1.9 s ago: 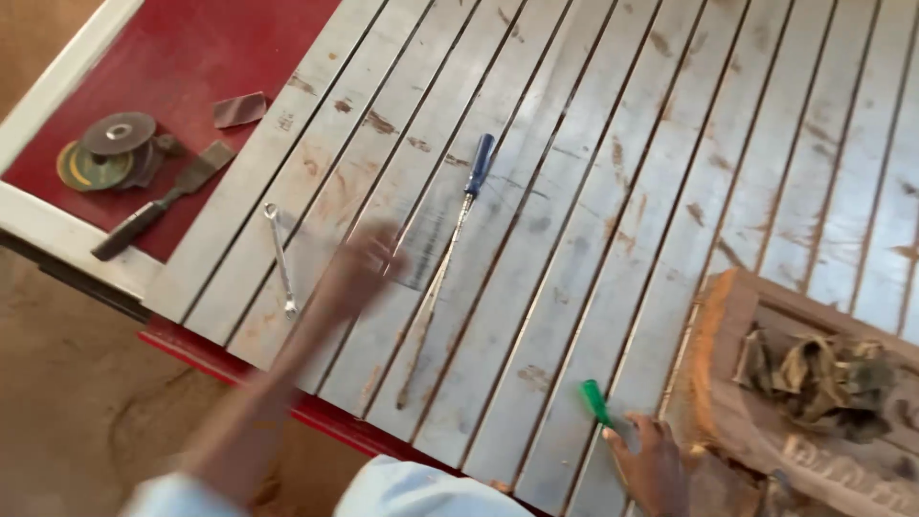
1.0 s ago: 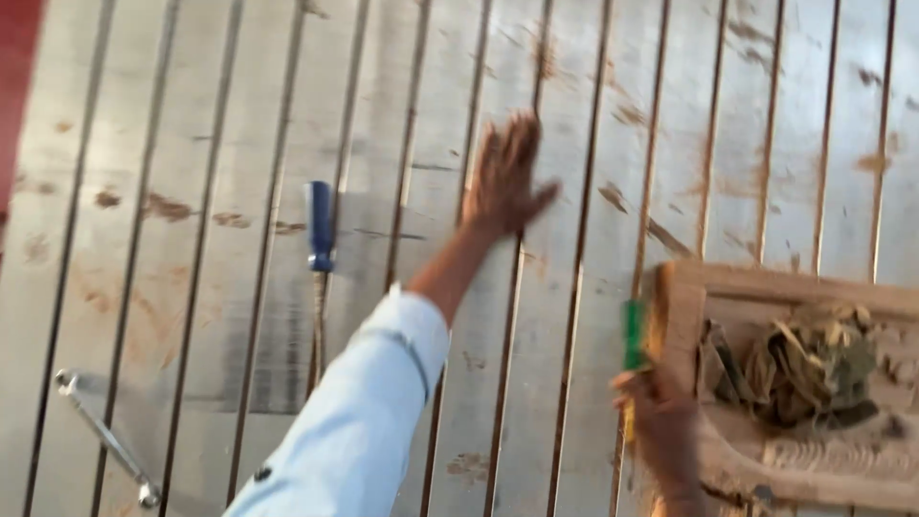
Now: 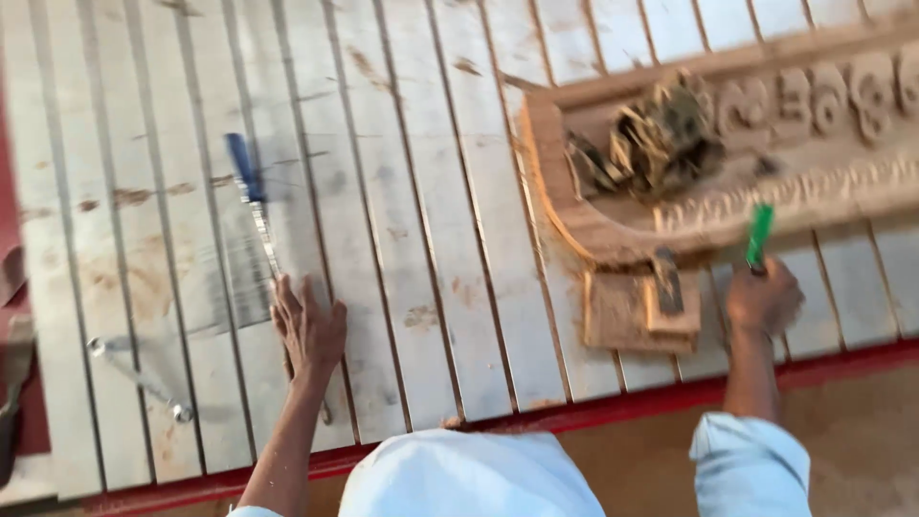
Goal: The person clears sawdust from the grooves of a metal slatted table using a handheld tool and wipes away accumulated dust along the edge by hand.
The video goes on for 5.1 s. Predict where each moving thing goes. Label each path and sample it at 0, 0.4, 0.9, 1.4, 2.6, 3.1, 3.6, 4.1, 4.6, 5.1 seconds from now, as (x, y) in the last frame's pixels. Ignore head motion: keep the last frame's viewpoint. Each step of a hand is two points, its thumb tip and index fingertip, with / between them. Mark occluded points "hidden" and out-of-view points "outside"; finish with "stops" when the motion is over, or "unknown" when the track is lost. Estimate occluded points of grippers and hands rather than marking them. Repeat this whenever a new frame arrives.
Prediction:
green-handled screwdriver with yellow shaft: (754, 264) (734, 273) (681, 35) outside outside outside (486, 28) (498, 96) (504, 135) (502, 143)
left hand: (344, 300)/(308, 272) (384, 263)/(342, 233) (394, 171)/(344, 151) (393, 150)/(347, 133) (397, 151)/(355, 135) (400, 157)/(358, 140) (404, 158)/(363, 140) (409, 161)/(365, 143) stops
right hand: (743, 265)/(749, 270) (721, 264)/(744, 262) (644, 17)/(641, 35) outside outside outside (455, 39)/(458, 33) (468, 99)/(475, 93) (480, 131)/(487, 129) (480, 150)/(480, 143)

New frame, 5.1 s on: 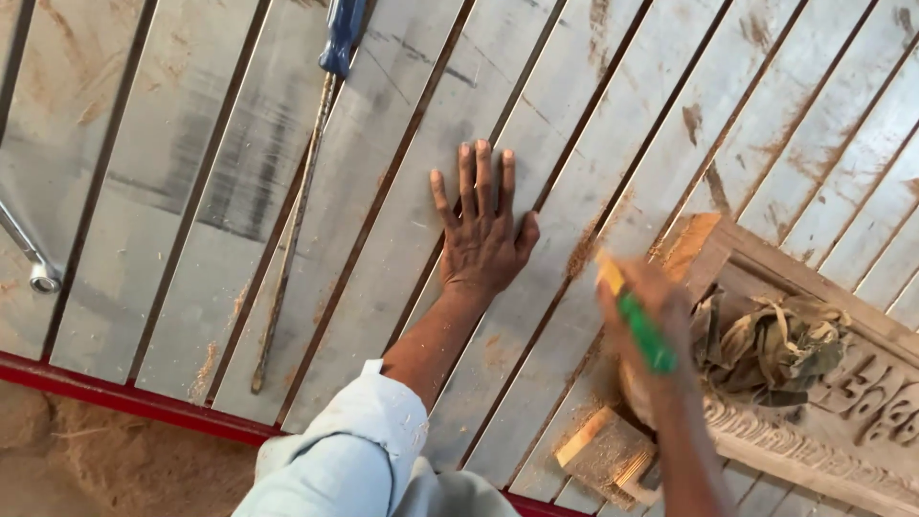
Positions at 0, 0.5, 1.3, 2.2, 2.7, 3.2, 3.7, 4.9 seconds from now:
green-handled screwdriver with yellow shaft: (630, 307) (633, 293) (581, 403) (606, 378) (543, 484) (536, 481) (564, 436) (606, 418)
left hand: (529, 217)/(503, 156) (525, 219)/(498, 158) (527, 212)/(500, 153) (532, 211)/(506, 156) (533, 213)/(508, 161) (531, 203)/(507, 158) (532, 201)/(506, 159) (545, 195)/(535, 139)
right hand: (603, 285)/(608, 273) (610, 266)/(611, 261) (558, 370)/(558, 357) (579, 352)/(585, 333) (528, 443)/(530, 426) (519, 445)/(525, 423) (546, 404)/(550, 387) (586, 384)/(589, 371)

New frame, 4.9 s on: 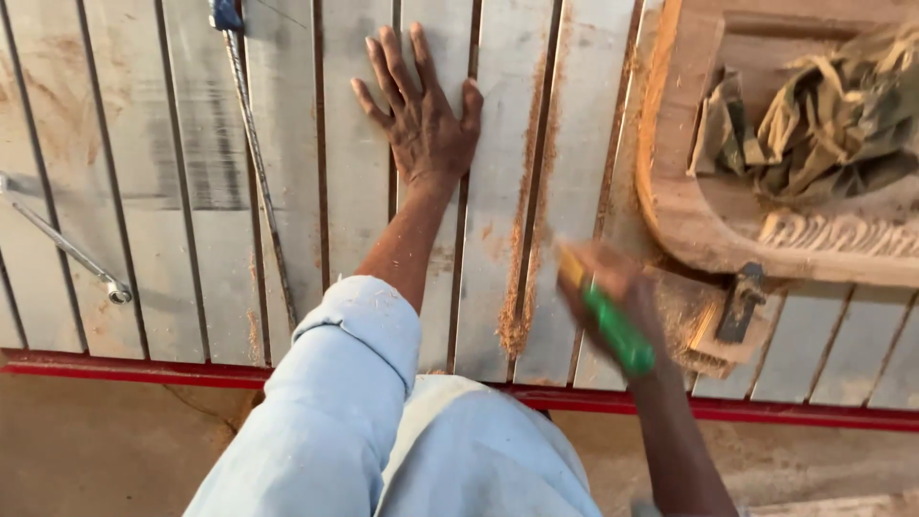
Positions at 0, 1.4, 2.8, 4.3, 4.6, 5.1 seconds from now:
green-handled screwdriver with yellow shaft: (597, 303) (537, 386) (507, 456) (555, 424) (685, 376) (782, 234)
left hand: (467, 85)/(411, 28) (517, 323)/(531, 269) (479, 402)/(501, 360) (489, 400)/(511, 351) (564, 245)/(564, 178) (607, 215)/(600, 136)
right hand: (564, 271)/(564, 257) (518, 359)/(516, 340) (488, 423)/(488, 403) (524, 412)/(526, 398) (636, 352)/(632, 331) (745, 206)/(739, 182)

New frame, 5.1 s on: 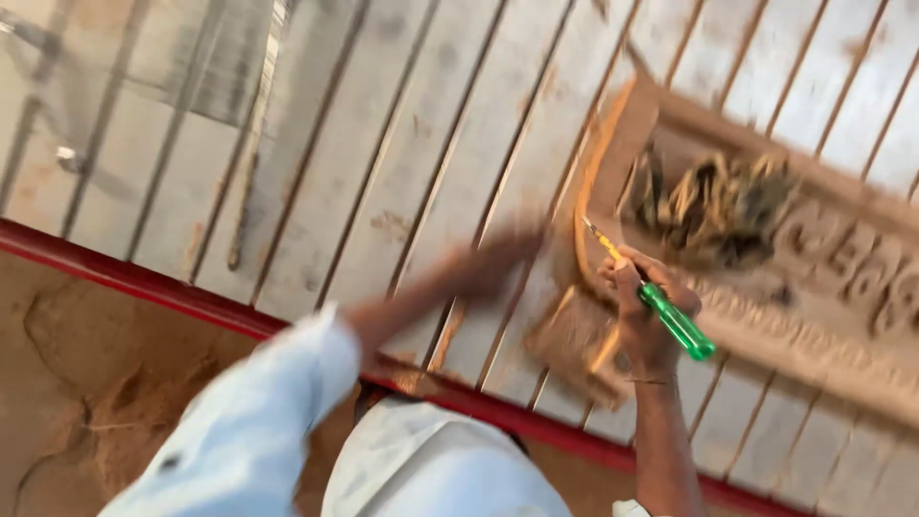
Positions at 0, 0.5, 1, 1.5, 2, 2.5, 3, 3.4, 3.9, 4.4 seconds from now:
green-handled screwdriver with yellow shaft: (649, 293) (595, 337) (539, 362) (515, 458) (550, 328) (523, 406) (538, 365) (508, 411) (556, 367) (550, 424)
left hand: (525, 275)/(526, 208) (494, 289)/(483, 237) (506, 339)/(520, 282) (479, 419)/(504, 378) (518, 296)/(543, 256) (483, 375)/(520, 339) (498, 311)/(527, 270) (479, 375)/(516, 340) (472, 335)/(504, 290) (465, 340)/(503, 297)
right hand: (623, 265)/(621, 250) (570, 314)/(571, 315) (518, 344)/(520, 332) (499, 424)/(503, 413) (530, 306)/(535, 295) (508, 380)/(511, 371) (519, 350)/(527, 347) (497, 386)/(499, 372) (538, 343)/(535, 335) (526, 392)/(523, 382)

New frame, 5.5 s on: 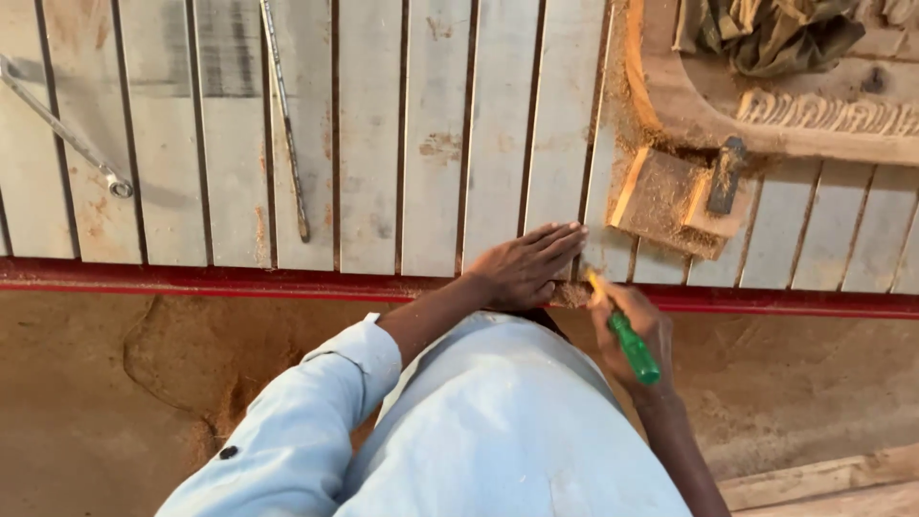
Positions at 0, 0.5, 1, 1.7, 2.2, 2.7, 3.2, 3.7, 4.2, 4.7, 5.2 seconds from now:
green-handled screwdriver with yellow shaft: (619, 323) (642, 163) (622, 170) (634, 144) (634, 262) (617, 204) (607, 299) (631, 262) (607, 325) (600, 304) (624, 310)
left hand: (550, 280)/(578, 234) (559, 141)/(566, 80) (551, 119)/(572, 54) (554, 111)/(570, 51) (549, 114)/(571, 56) (577, 193)/(600, 138) (559, 277)/(583, 224) (563, 230)/(580, 176) (548, 299)/(581, 261) (540, 278)/(572, 240) (547, 268)/(569, 224)
right hand: (597, 299)/(598, 280) (620, 135)/(621, 119) (600, 153)/(600, 150) (611, 122)/(608, 112) (609, 234)/(601, 226) (597, 183)/(597, 168) (585, 277)/(586, 254) (609, 240)/(607, 231) (584, 298)/(585, 280) (580, 284)/(580, 262) (600, 286)/(598, 271)

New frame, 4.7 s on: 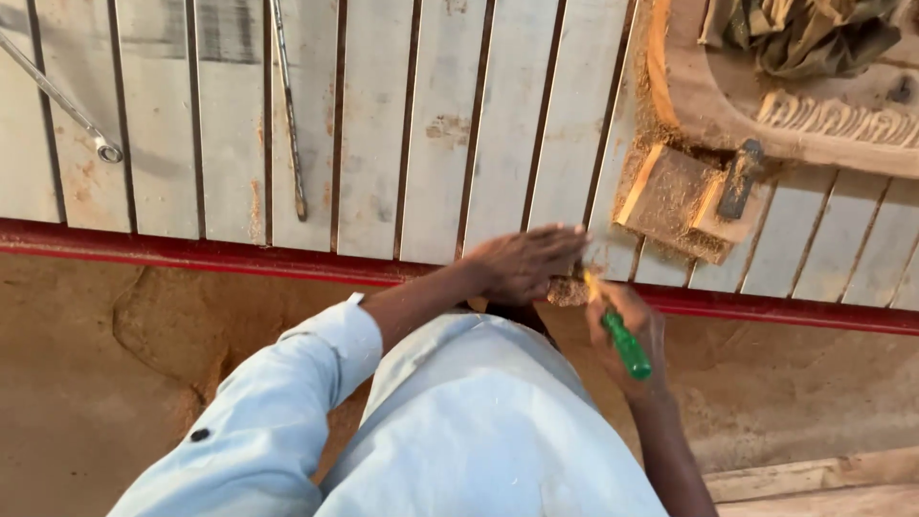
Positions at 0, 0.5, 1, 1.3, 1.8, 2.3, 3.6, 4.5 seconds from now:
green-handled screwdriver with yellow shaft: (613, 322) (637, 330) outside outside outside outside outside (724, 77)
left hand: (549, 286)/(585, 250) (557, 277)/(584, 234) (571, 52)/outside (568, 40)/outside (569, 30)/outside (571, 60)/outside (582, 68)/outside (687, 103)/(680, 10)
right hand: (594, 299)/(596, 277) (614, 303)/(613, 287) outside outside outside outside outside (697, 58)/(684, 55)

